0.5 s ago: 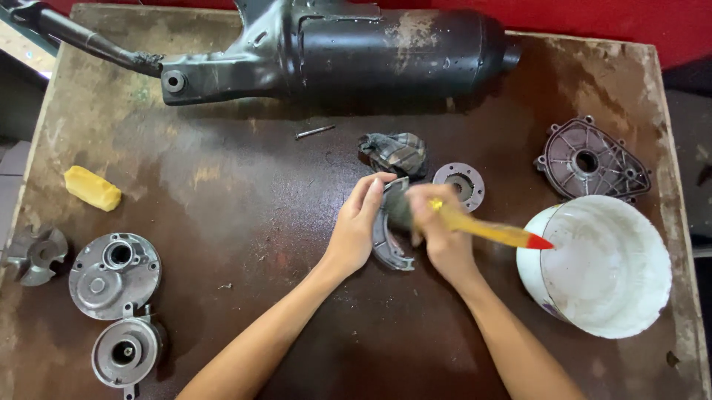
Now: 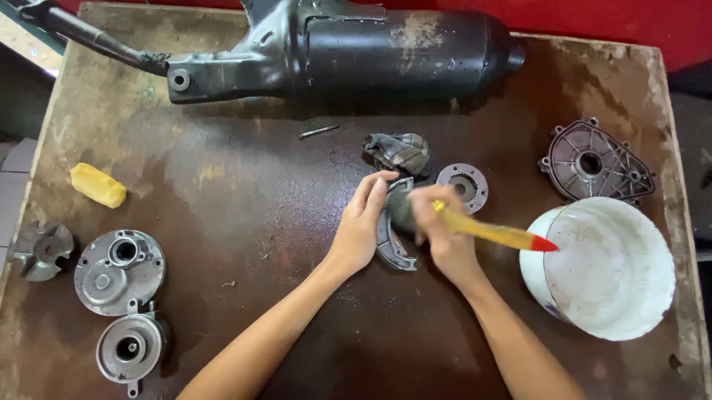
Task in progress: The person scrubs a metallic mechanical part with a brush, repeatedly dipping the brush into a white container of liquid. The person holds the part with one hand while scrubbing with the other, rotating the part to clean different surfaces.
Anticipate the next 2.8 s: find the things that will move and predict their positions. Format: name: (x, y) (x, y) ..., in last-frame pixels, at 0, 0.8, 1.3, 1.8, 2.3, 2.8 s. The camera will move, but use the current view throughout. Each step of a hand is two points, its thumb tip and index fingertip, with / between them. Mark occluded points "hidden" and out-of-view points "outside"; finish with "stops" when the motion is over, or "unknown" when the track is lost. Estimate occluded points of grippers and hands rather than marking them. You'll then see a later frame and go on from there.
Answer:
right hand: (422, 203)/(416, 203) (409, 217)/(400, 217) (410, 211)/(407, 209) (422, 204)/(415, 201) (430, 198)/(420, 196) (431, 197)/(425, 195)

